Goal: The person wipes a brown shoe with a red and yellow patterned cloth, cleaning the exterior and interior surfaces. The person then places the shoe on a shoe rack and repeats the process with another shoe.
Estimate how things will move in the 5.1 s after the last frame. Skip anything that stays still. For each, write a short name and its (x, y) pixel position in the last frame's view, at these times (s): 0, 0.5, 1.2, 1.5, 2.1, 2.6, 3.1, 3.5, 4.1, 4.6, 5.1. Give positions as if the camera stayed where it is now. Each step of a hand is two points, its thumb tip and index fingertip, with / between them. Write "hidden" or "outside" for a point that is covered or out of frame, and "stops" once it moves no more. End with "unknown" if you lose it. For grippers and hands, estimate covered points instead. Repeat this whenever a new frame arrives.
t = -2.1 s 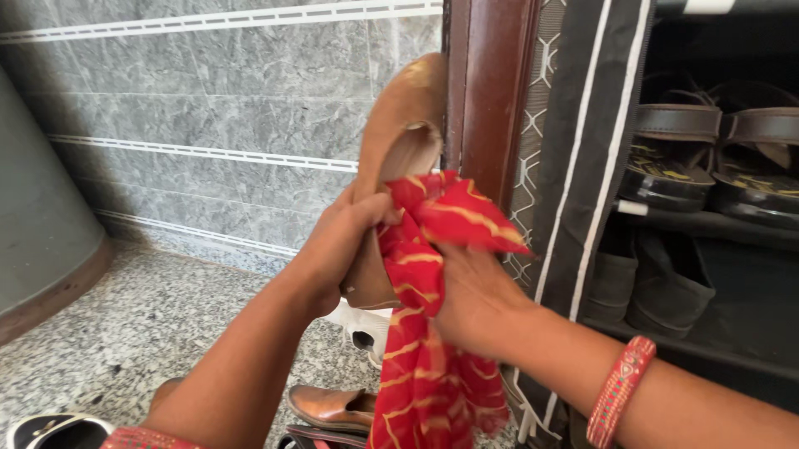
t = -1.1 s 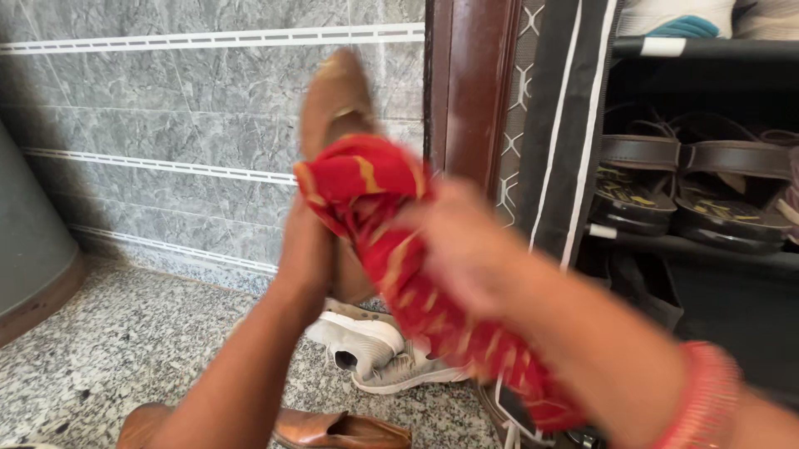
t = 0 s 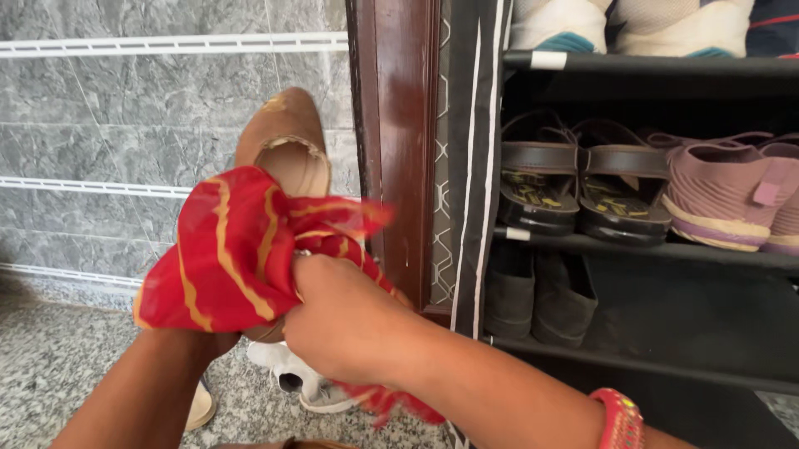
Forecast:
red and yellow patterned cloth: (250, 249) (368, 192) (307, 250) (175, 330) (266, 269) (267, 328) (228, 378) (231, 320) (408, 265) (279, 261) (125, 317)
tan pointed flat shoe: (282, 162) (373, 279) (330, 338) (196, 226) (295, 363) (270, 324) (152, 266) (216, 199) (243, 258) (309, 328) (214, 181)
left hand: (276, 201)/(303, 201) (302, 163)/(337, 161) (224, 183)/(310, 208) (147, 170)/(221, 200) (198, 185)/(271, 212) (176, 184)/(249, 183) (68, 190)/(150, 198) (206, 241)/(243, 227) (206, 238)/(256, 258) (275, 207)/(318, 202) (293, 203)/(316, 203)
right hand: (307, 312)/(289, 297) (345, 236)/(340, 196) (260, 282)/(258, 270) (165, 446)/(115, 385) (268, 321)/(251, 308) (231, 305)/(230, 295) (252, 436)/(223, 389) (235, 387)/(213, 338) (405, 174)/(402, 145) (302, 238)/(272, 169) (255, 371)/(204, 304)

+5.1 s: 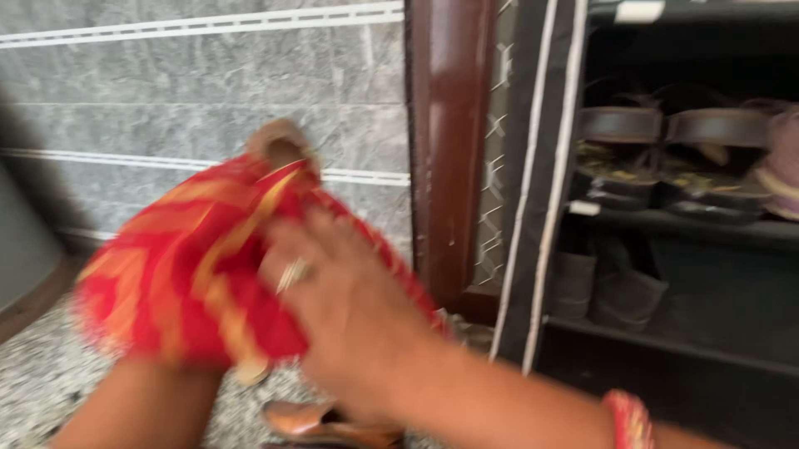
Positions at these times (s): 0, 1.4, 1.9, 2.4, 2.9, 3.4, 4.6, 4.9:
red and yellow patterned cloth: (212, 268) (318, 271) (421, 145) (410, 186) (429, 175) (419, 247) (442, 203) (328, 251)
tan pointed flat shoe: (281, 150) (277, 135) (256, 218) (339, 224) (327, 222) (338, 215) (346, 225) (263, 154)
left hand: (353, 173)/(373, 174) (255, 170)/(293, 175) (251, 224)/(258, 195) (344, 212)/(357, 188) (364, 218)/(375, 185) (359, 219)/(368, 199) (332, 228)/(338, 188) (249, 194)/(248, 188)
right hand: (322, 327)/(279, 261) (350, 200)/(325, 245) (395, 129)/(392, 122) (367, 164)/(338, 198) (394, 166)/(402, 149) (365, 171)/(346, 193) (408, 171)/(385, 200) (294, 241)/(306, 274)

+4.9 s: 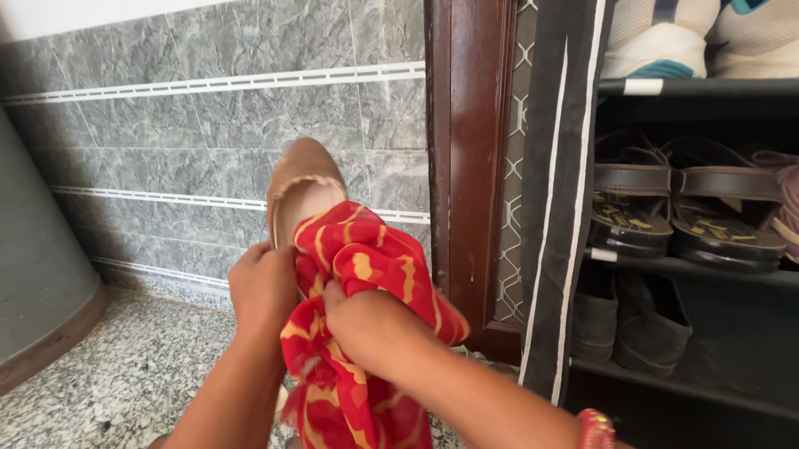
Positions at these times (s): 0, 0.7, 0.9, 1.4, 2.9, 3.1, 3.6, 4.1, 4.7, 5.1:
red and yellow patterned cloth: (362, 293) (481, 259) (432, 248) (489, 222) (429, 241) (443, 224) (385, 324) (388, 331) (430, 308) (383, 350)
tan pointed flat shoe: (306, 206) (310, 289) (374, 345) (315, 286) (398, 325) (413, 316) (329, 275) (341, 278) (312, 282) (278, 250)
left hand: (294, 242)/(291, 235) (260, 237)/(289, 237) (347, 243)/(381, 256) (286, 227)/(319, 237) (335, 185)/(412, 207) (374, 200)/(438, 215) (297, 204)/(352, 228) (323, 211)/(361, 236) (279, 220)/(299, 233) (242, 206)/(285, 214)
right hand: (332, 284)/(341, 314) (432, 210)/(441, 216) (397, 211)/(401, 207) (489, 144)/(469, 158) (364, 279)/(367, 256) (384, 232)/(393, 216) (376, 361)/(367, 367) (380, 375)/(365, 356) (427, 228)/(406, 234) (325, 299)/(339, 277)

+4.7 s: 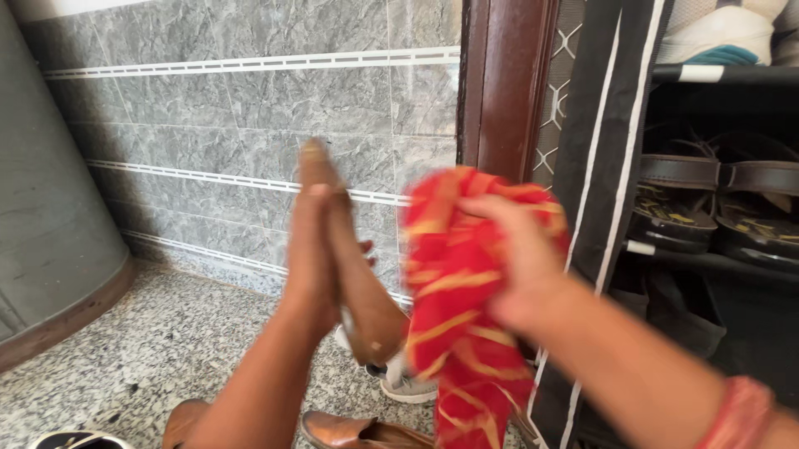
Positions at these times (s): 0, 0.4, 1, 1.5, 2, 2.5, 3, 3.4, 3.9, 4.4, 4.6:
red and yellow patterned cloth: (468, 287) (418, 324) (500, 243) (458, 283) (508, 257) (412, 188) (523, 175) (471, 189) (390, 213) (461, 291) (462, 319)
tan pointed flat shoe: (350, 256) (317, 223) (451, 330) (415, 276) (306, 249) (329, 251) (389, 244) (403, 295) (382, 337) (372, 234) (316, 222)
left hand: (325, 191)/(338, 208) (287, 177)/(324, 189) (440, 202)/(493, 228) (418, 188)/(395, 187) (259, 202)/(235, 210) (325, 237)/(323, 230) (367, 206)/(394, 202) (400, 248)/(395, 189) (397, 232)/(418, 244) (350, 214)/(357, 171) (297, 207)/(242, 159)
right hand: (470, 208)/(447, 213) (366, 271)/(378, 252) (488, 175)/(481, 176) (433, 261)/(417, 271) (503, 190)/(485, 204) (417, 199)/(400, 199) (497, 169)/(479, 157) (437, 202)/(410, 226) (370, 236)/(364, 233) (449, 221)/(416, 233) (445, 262)/(460, 256)

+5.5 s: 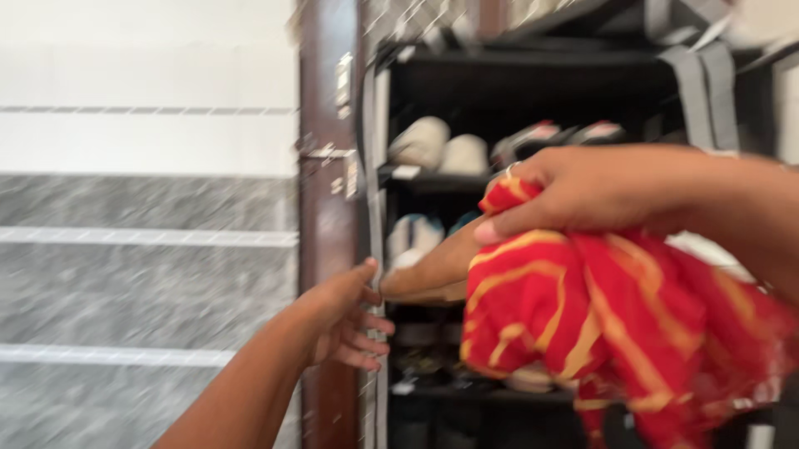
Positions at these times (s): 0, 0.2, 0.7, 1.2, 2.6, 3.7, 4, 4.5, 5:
red and yellow patterned cloth: (612, 312) outside outside outside (653, 294) (670, 261) (488, 323) outside outside
tan pointed flat shoe: (439, 268) (638, 209) outside (676, 151) (618, 198) (593, 189) (593, 189) hidden hidden
tan pointed flat shoe: hidden hidden (618, 206) hidden (565, 211) (552, 214) (546, 215) hidden hidden
left hand: (371, 262)/(376, 302) (474, 206)/(467, 246) (625, 68)/(595, 118) (602, 133)/(574, 171) (577, 242)/(540, 203) (526, 224)/(506, 213) (387, 300)/(374, 289) outside outside
right hand: (478, 238)/(503, 252) (622, 164)/(641, 179) outside (666, 148)/(682, 155) (602, 235)/(616, 194) (585, 206)/(573, 186) (413, 278)/(405, 260) outside/(198, 448) outside

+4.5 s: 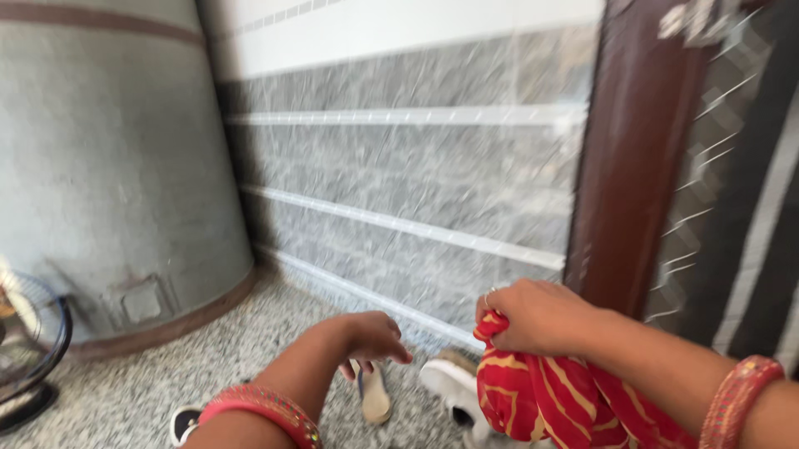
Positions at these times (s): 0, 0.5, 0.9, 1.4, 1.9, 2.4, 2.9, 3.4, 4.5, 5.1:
red and yellow patterned cloth: (549, 399) outside outside (433, 355) (517, 378) (555, 308) (490, 311) (561, 365) (614, 384) (587, 264)
glossy brown leather loafer: hidden outside outside (393, 279) (408, 259) outside outside (502, 330) (511, 342) (478, 331)
left hand: (410, 361)/(399, 345) (359, 447)/(350, 447) (390, 414)/(377, 412) (370, 274)/(330, 275) (397, 228)/(379, 219) (564, 312)/(572, 295) (522, 258)/(559, 266) (463, 229)/(506, 237) (459, 219)/(498, 221) (423, 241)/(410, 257)
right hand: (496, 348)/(487, 328) outside/(453, 435) outside (449, 300)/(441, 307) (516, 272)/(485, 288) (592, 242)/(557, 224) (522, 292)/(528, 253) (605, 272)/(552, 292) (612, 362)/(576, 374) (590, 219)/(580, 215)

